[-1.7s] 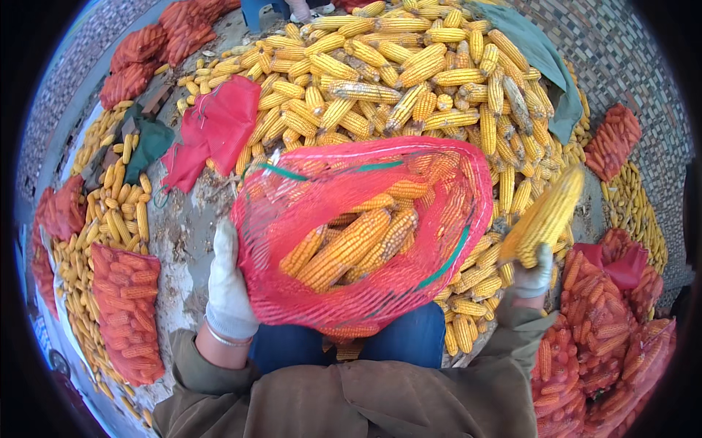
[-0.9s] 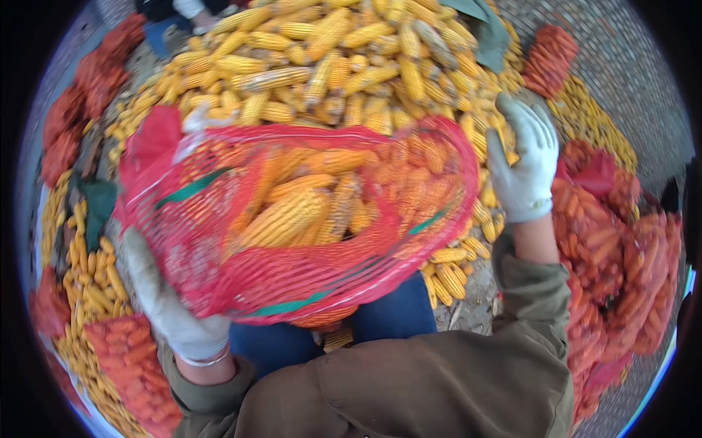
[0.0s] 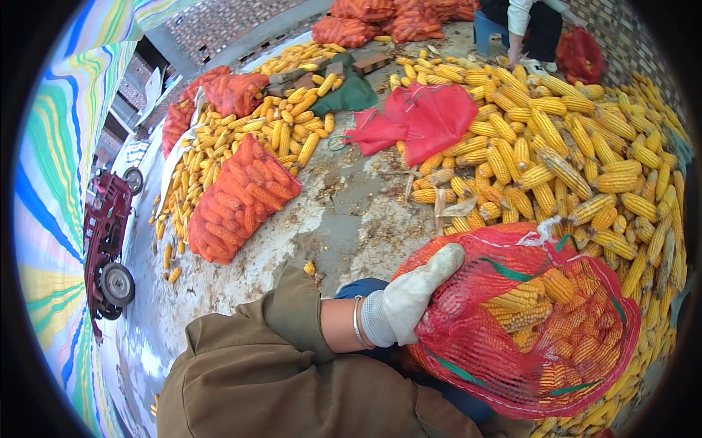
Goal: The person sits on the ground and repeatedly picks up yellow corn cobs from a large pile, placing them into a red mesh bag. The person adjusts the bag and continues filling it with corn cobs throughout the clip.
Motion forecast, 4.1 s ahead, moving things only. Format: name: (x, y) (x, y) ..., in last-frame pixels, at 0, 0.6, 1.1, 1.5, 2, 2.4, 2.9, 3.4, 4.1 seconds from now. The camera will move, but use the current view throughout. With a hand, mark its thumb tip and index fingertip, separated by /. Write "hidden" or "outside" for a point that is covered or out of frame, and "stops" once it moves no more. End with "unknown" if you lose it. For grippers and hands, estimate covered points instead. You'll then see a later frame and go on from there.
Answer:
red mesh bag with green stripe: (516, 320) (496, 296) (487, 279) (518, 313) (500, 319) (506, 323) (522, 337) (477, 289) (484, 296)
yellow corn cobs: hidden hidden hidden hidden hidden hidden (522, 397) (482, 283) (482, 283)
left hand: (456, 242)/(498, 250) (398, 209)/(450, 209) (406, 170)/(458, 166) (414, 193)/(462, 185) (436, 279)/(431, 183) (452, 280)/(450, 201) (483, 233)/(521, 245) (358, 211)/(360, 125) (399, 235)/(417, 154)
right hand: (526, 325)/(544, 329) (599, 384)/(600, 369) (483, 329)/(520, 284) (595, 364)/(629, 328) (530, 379)/(533, 405) (522, 375)/(522, 392) outside/(552, 412) (550, 386)/(568, 374) (518, 408)/(513, 406)

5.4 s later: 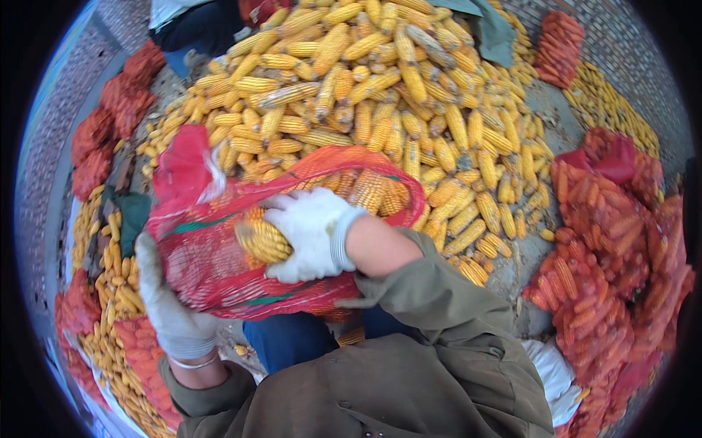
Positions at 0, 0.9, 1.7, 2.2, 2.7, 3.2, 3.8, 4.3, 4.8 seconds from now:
red mesh bag with green stripe: (280, 232) (283, 234) (282, 241) (270, 230) (261, 282) (272, 285) (289, 259) (279, 256) (279, 258)
yellow corn cob: (263, 241) (277, 228) (277, 228) hidden hidden hidden hidden hidden hidden
pair of yellow corn cobs: hidden (451, 197) (325, 219) (251, 260) stops
pair of yellow corn cobs: hidden hidden hidden hidden hidden hidden hidden (466, 278) (456, 291)
left hand: (143, 241)/(170, 205) (142, 286)/(108, 246) (158, 219)/(190, 196) (125, 227)/(142, 212) (117, 293)/(131, 274) (132, 308)/(145, 280) (201, 344)/(219, 321) (258, 372)/(190, 334) (267, 372)/(203, 330)
right hand: (274, 274)/(270, 222) (435, 184)/(465, 203) (376, 268)/(324, 193) (299, 277)/(291, 227) (390, 186)/(394, 160) (434, 133)/(422, 105) (354, 357)/(339, 355) (441, 287)/(455, 272) (441, 298)/(448, 281)

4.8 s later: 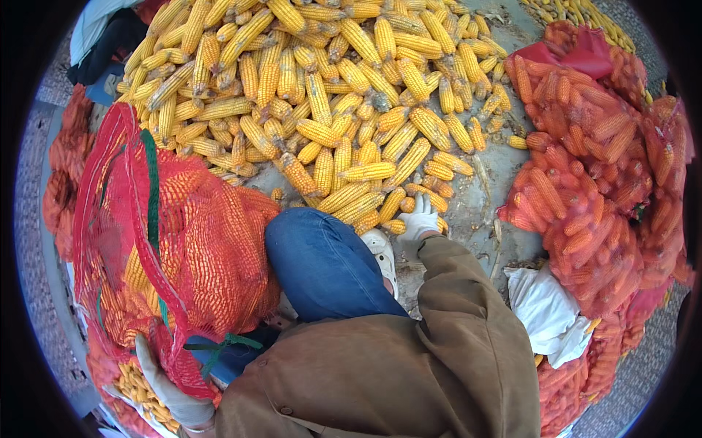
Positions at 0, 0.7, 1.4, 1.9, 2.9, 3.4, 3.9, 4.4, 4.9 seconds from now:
red mesh bag with green stripe: (175, 252) (186, 251) (179, 280) (176, 270) (172, 272) (172, 287) (179, 266) (181, 272) (187, 275)
pair of yellow corn cobs: (417, 224) (448, 191) (184, 295) (184, 295) (184, 295) (184, 295) hidden hidden hidden
pair of short yellow corn cobs: hidden hidden hidden hidden (405, 198) (163, 307) (148, 294) stops
pair of long yellow corn cobs: hidden hidden hidden hidden hidden hidden (394, 165) (394, 171) (370, 176)
left hand: (192, 361)/(136, 336) (175, 385)/(144, 359) (131, 377)/(131, 346) (161, 375)/(115, 354) (124, 365)/(126, 332) (130, 370)/(132, 337) (137, 324)/(131, 303) (138, 322)/(137, 300) (137, 327)/(147, 293)
right hand: (398, 237)/(403, 215) (455, 168)/(466, 153) (218, 206)/(199, 172) (400, 243)/(413, 241) (418, 174)/(438, 170) (149, 303)/(110, 247) (409, 195)/(428, 185) (407, 160)/(412, 159) (371, 200)/(367, 164)

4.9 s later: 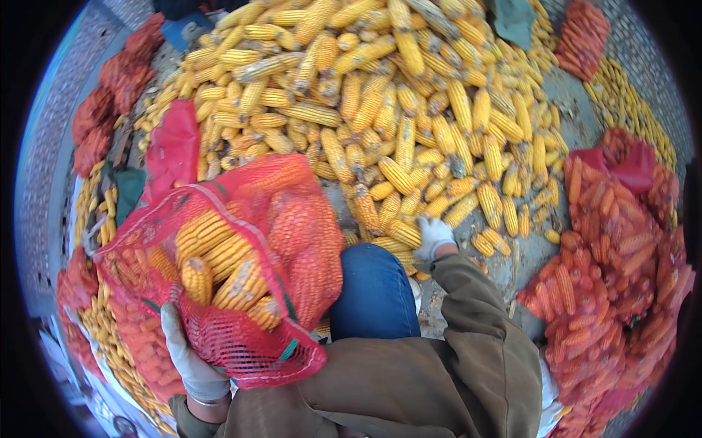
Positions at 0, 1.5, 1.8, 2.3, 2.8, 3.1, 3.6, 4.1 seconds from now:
red mesh bag with green stripe: (230, 268) (233, 227) (234, 219) (232, 240) (222, 231) (224, 251) (221, 263) (219, 254)
pair of long yellow corn cobs: (422, 230) (250, 180) (250, 180) (250, 180) (250, 180) (250, 180) (250, 180) hidden
yellow corn cobs: hidden hidden hidden (487, 212) (506, 198) (327, 88) (245, 267) (245, 267)
left hand: (166, 311)/(188, 278) (147, 138)/(152, 122) (105, 212)/(82, 157) (97, 308)/(99, 269) (141, 318)/(148, 288) (121, 334)/(134, 298) (130, 341)/(117, 312) (113, 336)/(101, 307)
right hand: (418, 253)/(423, 218) (347, 170)/(283, 108) (435, 227)/(456, 214) (476, 242)/(498, 228) (518, 192)/(523, 188) (384, 172)/outside (477, 227)/(479, 218) (432, 275)/(444, 256)

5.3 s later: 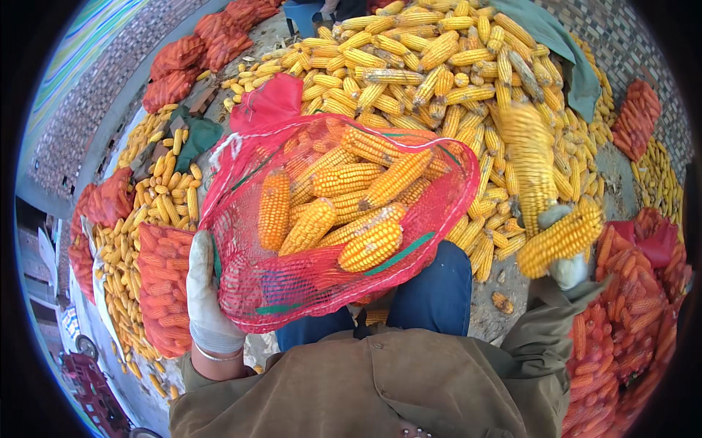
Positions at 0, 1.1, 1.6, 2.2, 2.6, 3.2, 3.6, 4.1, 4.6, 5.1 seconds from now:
red mesh bag with green stripe: (335, 219) (327, 202) (338, 202) (325, 205) (330, 215) (331, 218) (311, 215) (303, 207) (314, 210) (316, 221)
pair of yellow corn cobs: (543, 203) (334, 160) (334, 160) (334, 160) (334, 160) hidden hidden hidden hidden hidden
yellow corn cobs: hidden hidden (429, 276) (494, 259) (402, 151) (333, 198) stops
pair of yellow corn cobs: hidden hidden hidden hidden hidden hidden (477, 259) (465, 261) (544, 248) (412, 163)
left hand: (196, 239)/(233, 210) (264, 260)/(248, 221) (274, 265)/(255, 221) (224, 262)/(227, 230) (209, 235)/(246, 205) (184, 217)/(194, 188) (185, 232)/(164, 200) (172, 247)/(179, 214) (192, 231)/(199, 206) (194, 226)/(231, 199)
right hand: (550, 236)/(542, 208) (436, 276)/(438, 269) (432, 288)/(439, 280) (479, 275)/(497, 258) (431, 218)/(417, 112) (510, 191)/(517, 166) (455, 244)/(484, 254) (450, 261)/(482, 265) (567, 258)/(543, 224) (437, 222)/(374, 121)

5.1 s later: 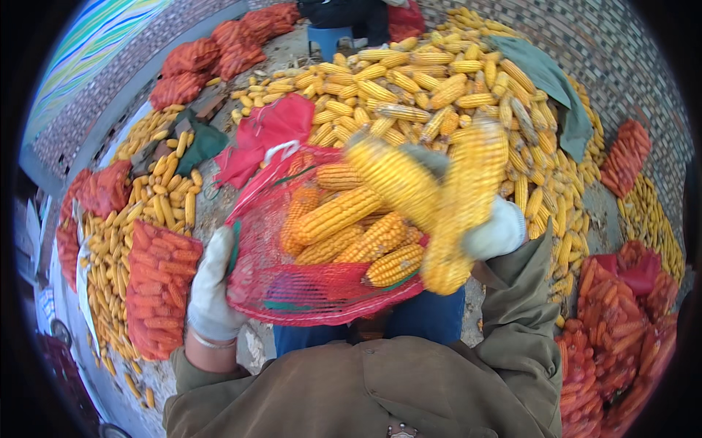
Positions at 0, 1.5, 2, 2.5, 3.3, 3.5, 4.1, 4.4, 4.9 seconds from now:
red mesh bag with green stripe: (329, 241) (380, 222) (383, 222) (372, 221) (346, 220) (349, 216) (379, 207) (374, 205) (375, 218)
pair of yellow corn cobs: (433, 197) (340, 210) stops
pair of yellow corn cobs: hidden hidden hidden hidden hidden hidden (562, 235) (395, 199) (446, 234)
left hand: (225, 233)/(262, 211) (221, 237)/(251, 214) (312, 157)/(318, 124) (293, 137)/(314, 115) (223, 216)/(221, 197) (222, 229)/(221, 212) (237, 193)/(227, 154) (271, 177)/(286, 168) (243, 183)/(263, 162)
right hand: (460, 244)/(406, 159) (495, 168)/(489, 169) (516, 155)/(507, 150) (467, 235)/(484, 231) (421, 257)/(436, 254) (422, 259)/(436, 256) (572, 239)/(562, 216) (431, 266)/(420, 219) (484, 220)/(500, 193)

